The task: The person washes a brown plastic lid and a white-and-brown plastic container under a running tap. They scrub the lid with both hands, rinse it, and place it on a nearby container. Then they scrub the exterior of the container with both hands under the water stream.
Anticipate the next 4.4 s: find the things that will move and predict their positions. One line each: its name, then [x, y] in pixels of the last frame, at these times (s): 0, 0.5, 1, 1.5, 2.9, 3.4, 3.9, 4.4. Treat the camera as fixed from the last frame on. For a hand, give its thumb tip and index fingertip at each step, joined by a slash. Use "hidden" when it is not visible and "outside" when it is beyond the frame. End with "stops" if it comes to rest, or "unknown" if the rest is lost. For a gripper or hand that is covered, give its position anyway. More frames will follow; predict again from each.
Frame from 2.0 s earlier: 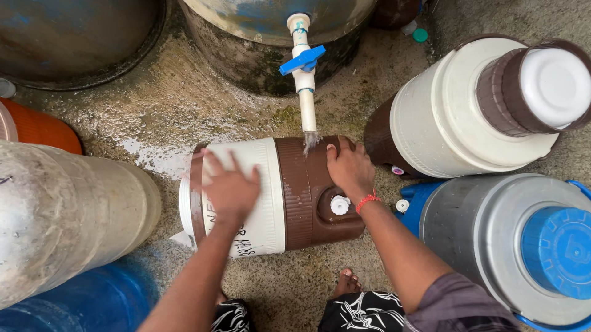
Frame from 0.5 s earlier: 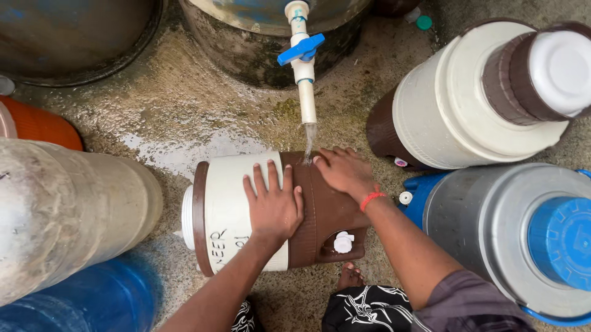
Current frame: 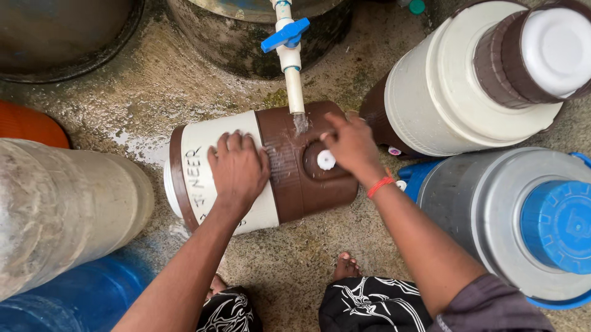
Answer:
left hand: [260, 150]/[247, 138] [257, 151]/[242, 125] [257, 147]/[242, 123] [257, 146]/[241, 122] [258, 141]/[244, 119] [261, 141]/[246, 118] [268, 148]/[252, 124] [260, 137]/[241, 117]
right hand: [323, 137]/[327, 114] [304, 159]/[303, 155] [303, 155]/[306, 149] [306, 149]/[299, 143] [316, 176]/[308, 162] [359, 145]/[370, 129] [315, 145]/[326, 112] [393, 148]/[382, 140]

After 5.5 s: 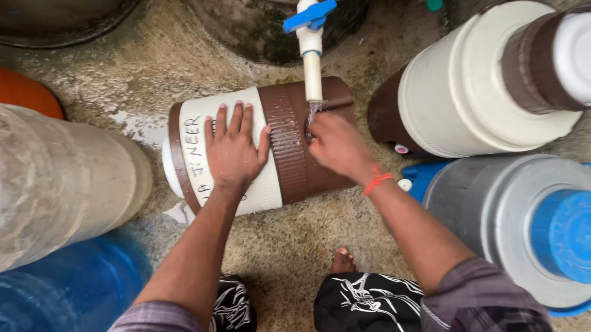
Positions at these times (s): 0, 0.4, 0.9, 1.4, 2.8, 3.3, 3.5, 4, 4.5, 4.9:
white-and-brown plastic water jug: [264, 148] [266, 146] [269, 148] [273, 154] [262, 156] [258, 160] [262, 160] [263, 164] [268, 185] [272, 198]
left hand: [266, 127]/[247, 104] [267, 126]/[248, 103] [268, 129]/[249, 106] [328, 149]/[311, 115] [309, 122]/[290, 103] [307, 103]/[289, 99] [310, 116]/[295, 111] [310, 208]/[300, 171] [293, 177]/[290, 142] [222, 153]/[166, 149]
right hand: [315, 141]/[314, 128] [352, 135]/[360, 128] [353, 117]/[353, 128] [352, 136]/[367, 136] [346, 148]/[350, 154] [351, 156]/[352, 162] [350, 155]/[351, 162] [343, 162]/[352, 163] [315, 165]/[314, 137] [342, 161]/[361, 177]

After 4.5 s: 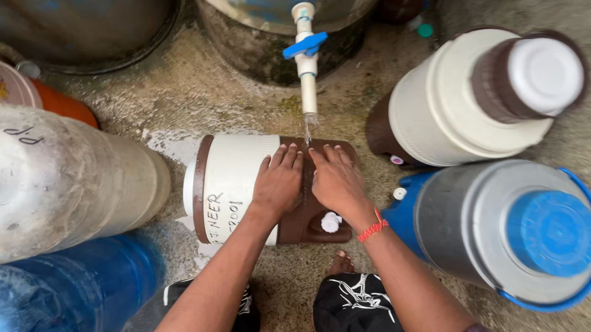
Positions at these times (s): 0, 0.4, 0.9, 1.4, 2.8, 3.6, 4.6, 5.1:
white-and-brown plastic water jug: [275, 190] [279, 204] [288, 179] [294, 167] [294, 179] [295, 176] [293, 159] [285, 149]
left hand: [297, 184]/[296, 152] [235, 161]/[186, 158] [210, 139]/[206, 163] [233, 147]/[217, 159] [312, 192]/[297, 160] [309, 188]/[294, 155] [299, 163]/[285, 144] [293, 157]/[262, 121]
right hand: [317, 171]/[317, 147] [345, 171]/[364, 187] [367, 141]/[367, 166] [372, 146]/[376, 155] [326, 147]/[332, 143] [298, 156]/[300, 137] [328, 151]/[331, 138] [359, 130]/[362, 133]

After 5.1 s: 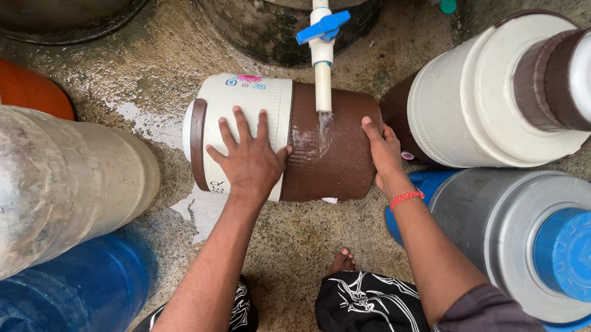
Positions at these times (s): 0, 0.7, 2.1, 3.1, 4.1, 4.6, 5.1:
white-and-brown plastic water jug: [284, 140] [282, 142] [260, 136] [260, 136] [265, 198] [273, 197] [305, 148]
left hand: [294, 151]/[260, 109] [230, 128]/[191, 138] [284, 134]/[280, 108] [275, 139]/[276, 113] [248, 111]/[227, 117] [200, 141]/[205, 150] [231, 111]/[212, 126]
right hand: [367, 121]/[368, 123] [367, 120]/[364, 139] [320, 132]/[332, 107] [329, 131]/[350, 107] [339, 141]/[333, 154] [350, 138]/[343, 150] [393, 124]/[385, 133]

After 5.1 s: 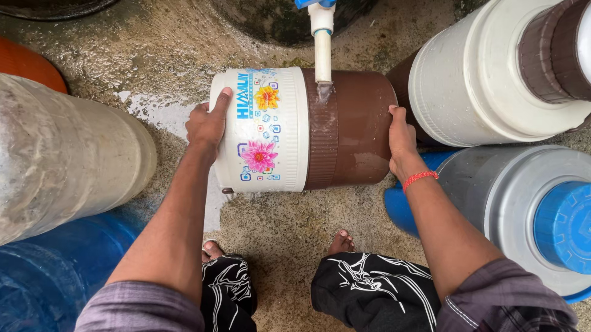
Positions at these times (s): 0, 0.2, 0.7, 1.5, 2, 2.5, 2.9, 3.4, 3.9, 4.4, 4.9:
white-and-brown plastic water jug: [303, 130] [297, 125] [302, 127] [297, 154] [294, 145] [291, 137] [296, 171] [288, 127] [295, 126] [282, 147] [283, 162]
left hand: [228, 91]/[209, 108] [250, 103]/[230, 111] [294, 117]/[280, 89] [284, 137]/[263, 109] [279, 121]/[262, 98] [274, 100]/[255, 79] [282, 193]/[256, 158] [268, 80]/[246, 66] [334, 99]/[334, 80] [302, 154]/[293, 115] [298, 196]/[268, 145]
right hand: [393, 106]/[385, 116] [372, 103]/[389, 96] [343, 103]/[358, 82] [309, 121]/[315, 110] [304, 124]/[312, 100] [292, 124]/[303, 96] [294, 126]/[295, 108] [299, 122]/[303, 94] [330, 128]/[332, 110] [341, 116]/[370, 98] [290, 132]/[294, 113]

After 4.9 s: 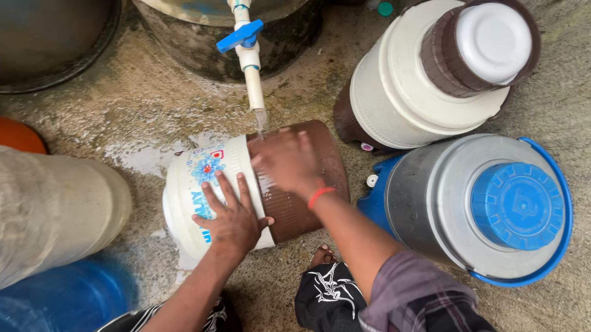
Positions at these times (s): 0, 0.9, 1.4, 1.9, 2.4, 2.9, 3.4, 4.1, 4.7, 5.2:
white-and-brown plastic water jug: [256, 189] [257, 193] [254, 192] [230, 181] [225, 181] [228, 189] [231, 197] [231, 191] [224, 179] [233, 185]
left hand: [275, 220]/[240, 175] [245, 186]/[199, 158] [206, 174]/[169, 191] [186, 167]/[145, 180] [254, 179]/[249, 150] [269, 209]/[251, 174] [283, 229]/[255, 186] [284, 212]/[253, 174] [256, 181]/[239, 155] [267, 186]/[245, 162]
right hand: [258, 160]/[261, 142] [328, 163]/[323, 173] [329, 160]/[333, 170] [303, 156]/[310, 158] [273, 172]/[274, 147] [278, 165]/[297, 142] [275, 161]/[290, 144] [266, 165]/[273, 149] [290, 146]/[307, 128] [253, 132]/[267, 127]

